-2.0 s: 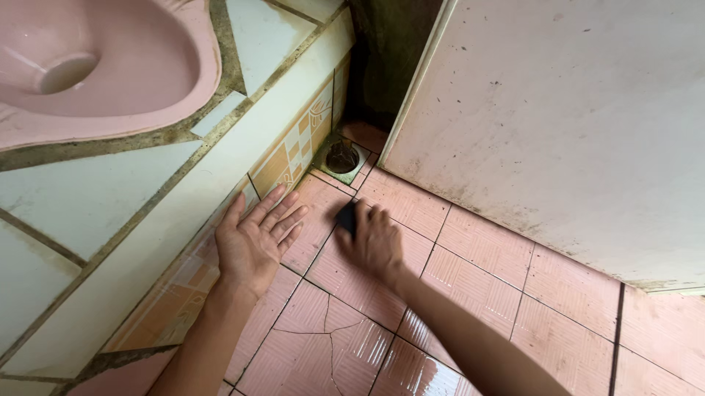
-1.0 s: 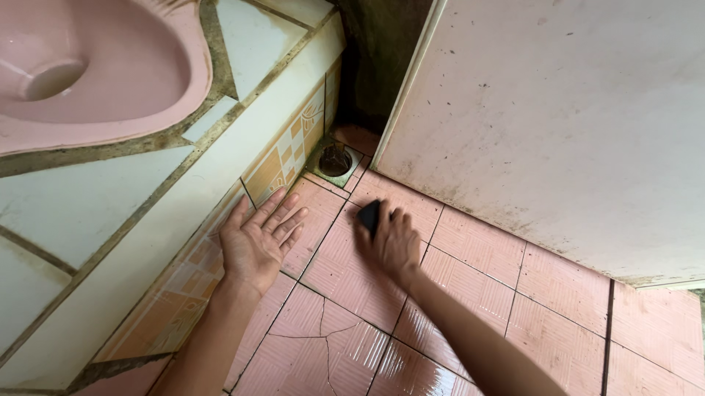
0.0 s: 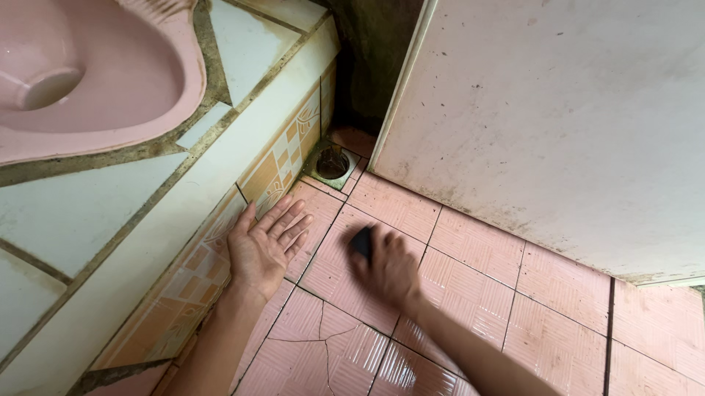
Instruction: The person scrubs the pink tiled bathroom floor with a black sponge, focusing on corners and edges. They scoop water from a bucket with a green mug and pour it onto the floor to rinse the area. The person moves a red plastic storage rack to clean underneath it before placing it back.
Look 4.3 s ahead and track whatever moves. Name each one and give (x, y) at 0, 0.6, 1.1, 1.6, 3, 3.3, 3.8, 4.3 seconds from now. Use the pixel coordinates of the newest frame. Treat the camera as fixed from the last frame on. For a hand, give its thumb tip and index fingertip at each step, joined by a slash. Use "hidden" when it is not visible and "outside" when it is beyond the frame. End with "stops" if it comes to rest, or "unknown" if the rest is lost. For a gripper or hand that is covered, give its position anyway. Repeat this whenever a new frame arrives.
black scrub brush with white bristles: (362, 243) (384, 202) (266, 306) (290, 227) (467, 264) (568, 284) (430, 280) (583, 365)
left hand: (251, 203)/(292, 197) (251, 198)/(293, 195) (241, 195)/(285, 186) (224, 203)/(272, 192) (361, 233)/(392, 233) (362, 236)/(392, 237) (373, 245)/(402, 248) (341, 279)/(369, 283)
right hand: (355, 256)/(380, 225) (372, 210)/(400, 185) (261, 322)/(264, 279) (284, 241)/(301, 204) (457, 273)/(482, 248) (550, 288)/(584, 271) (424, 291)/(448, 259) (566, 364)/(606, 353)

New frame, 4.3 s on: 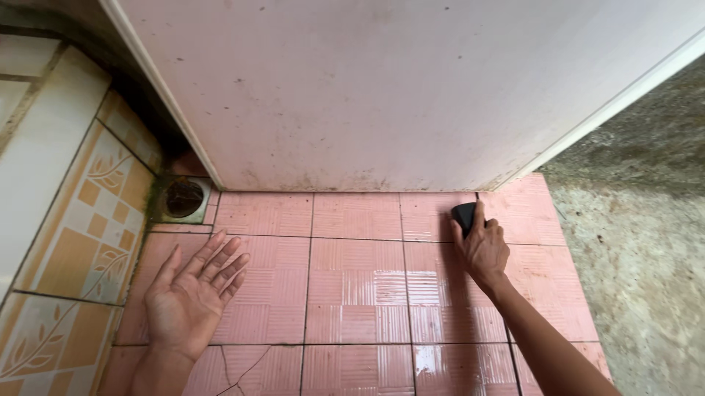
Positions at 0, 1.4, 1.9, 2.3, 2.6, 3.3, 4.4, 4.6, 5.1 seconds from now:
black scrub brush with white bristles: (465, 218) (407, 220) (235, 196) (181, 182) (159, 241) (153, 224) (58, 208) (68, 274) (39, 307)
left hand: (177, 248)/(225, 235) (329, 191)/(361, 189) (6, 270)/(80, 229) outside/(23, 196) outside/(35, 178) outside/(30, 172) outside outside outside
right hand: (452, 223)/(481, 200) (396, 232)/(421, 196) (236, 211)/(242, 171) (174, 198)/(187, 152) (152, 261)/(157, 222) (140, 261)/(149, 224) (75, 225)/(50, 178) (88, 284)/(33, 253) (57, 318)/(10, 281)

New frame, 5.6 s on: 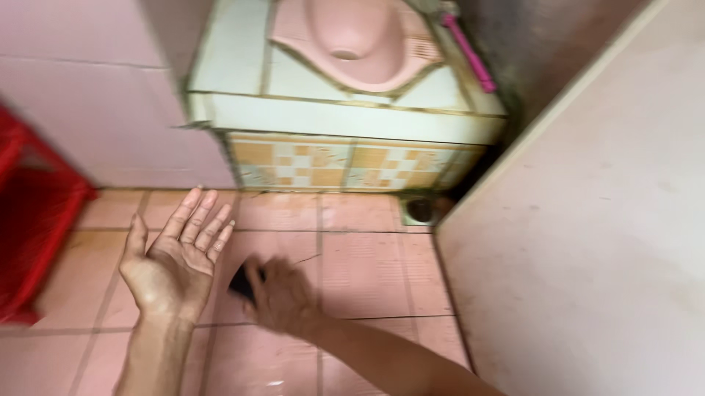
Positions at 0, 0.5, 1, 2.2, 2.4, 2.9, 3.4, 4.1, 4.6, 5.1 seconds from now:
black scrub brush with white bristles: (245, 282) (338, 223) (215, 252) outside outside (150, 277) outside outside outside outside
left hand: (135, 215)/(200, 193) outside/(20, 282) outside/(9, 302) outside outside outside outside outside outside outside
right hand: (247, 303)/(258, 257) (328, 232)/(352, 208) (208, 264)/(225, 227) outside outside (143, 299)/(160, 253) outside outside outside outside

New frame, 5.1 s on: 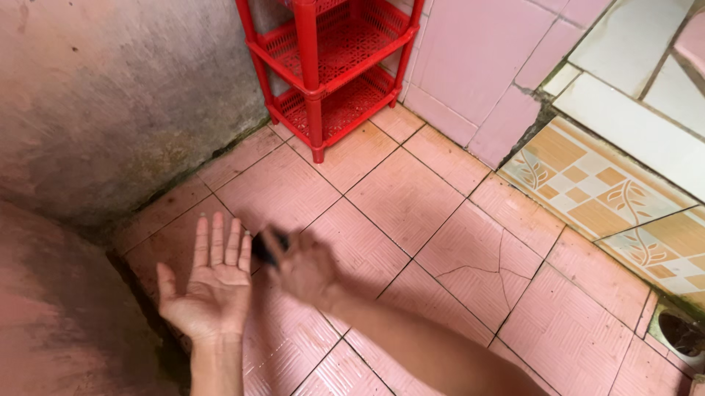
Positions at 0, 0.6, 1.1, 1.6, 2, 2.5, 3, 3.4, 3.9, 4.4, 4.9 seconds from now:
black scrub brush with white bristles: (266, 246) (257, 258) (288, 167) (173, 237) (256, 158) (171, 205) (165, 216) (253, 168) (213, 227) (312, 184) (245, 284)
left hand: (158, 261)/(207, 213) (135, 266)/(191, 217) (104, 305)/(160, 252) (97, 300)/(158, 249) (88, 309)/(150, 257) (43, 319)/(112, 259) (30, 299)/(95, 239) (115, 290)/(159, 229) (113, 294)/(158, 231) (108, 296)/(154, 230) (112, 289)/(162, 226)
right hand: (270, 270)/(272, 223) (268, 285)/(267, 234) (280, 180)/(294, 145) (195, 229)/(205, 206) (250, 176)/(257, 152) (183, 214)/(173, 188) (198, 228)/(184, 190) (244, 185)/(261, 148) (235, 241)/(219, 202) (306, 198)/(323, 163) (256, 298)/(245, 269)

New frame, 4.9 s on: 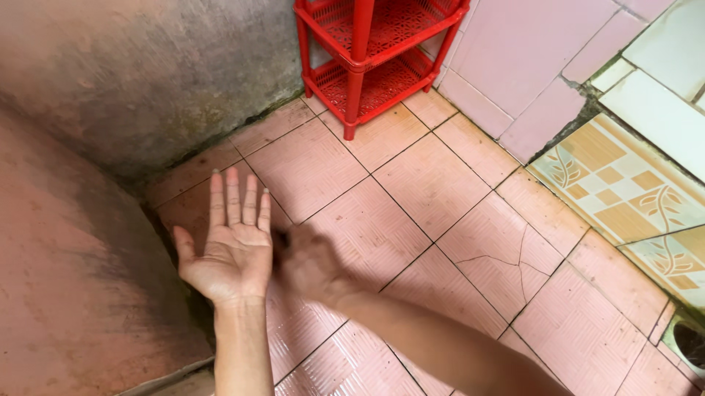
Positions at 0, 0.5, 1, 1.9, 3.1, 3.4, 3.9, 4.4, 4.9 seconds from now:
black scrub brush with white bristles: (281, 244) (421, 163) (340, 246) (364, 243) (435, 167) (384, 218) (440, 185) (400, 239) (531, 174)
left hand: (172, 225)/(219, 173) (201, 229)/(245, 181) (227, 227)/(272, 186) (229, 226)/(274, 188) (250, 231)/(293, 198) (257, 227)/(300, 195) (281, 224)/(323, 196) (294, 218)/(336, 190) (312, 203)/(353, 180)
right hand: (290, 259)/(282, 230) (411, 176)/(435, 145) (336, 262)/(347, 215) (361, 259)/(372, 212) (427, 178)/(445, 148) (382, 234)/(391, 193) (434, 201)/(449, 165) (401, 257)/(402, 215) (514, 181)/(541, 160)

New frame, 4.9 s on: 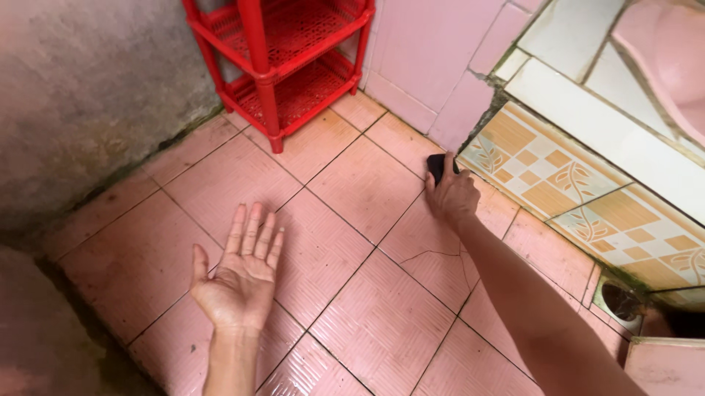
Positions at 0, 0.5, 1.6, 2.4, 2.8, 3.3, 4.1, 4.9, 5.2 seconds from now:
black scrub brush with white bristles: (439, 167) (355, 230) (514, 176) (570, 201) (658, 114) outside outside outside outside
left hand: (196, 241)/(247, 205) (260, 208)/(307, 184) outside outside/(584, 0) outside outside outside unknown
right hand: (425, 177)/(447, 153) (354, 250)/(359, 208) (496, 186)/(529, 166) (552, 208)/(582, 198) (677, 104)/(624, 119) outside (619, 4)/(682, 12) outside outside

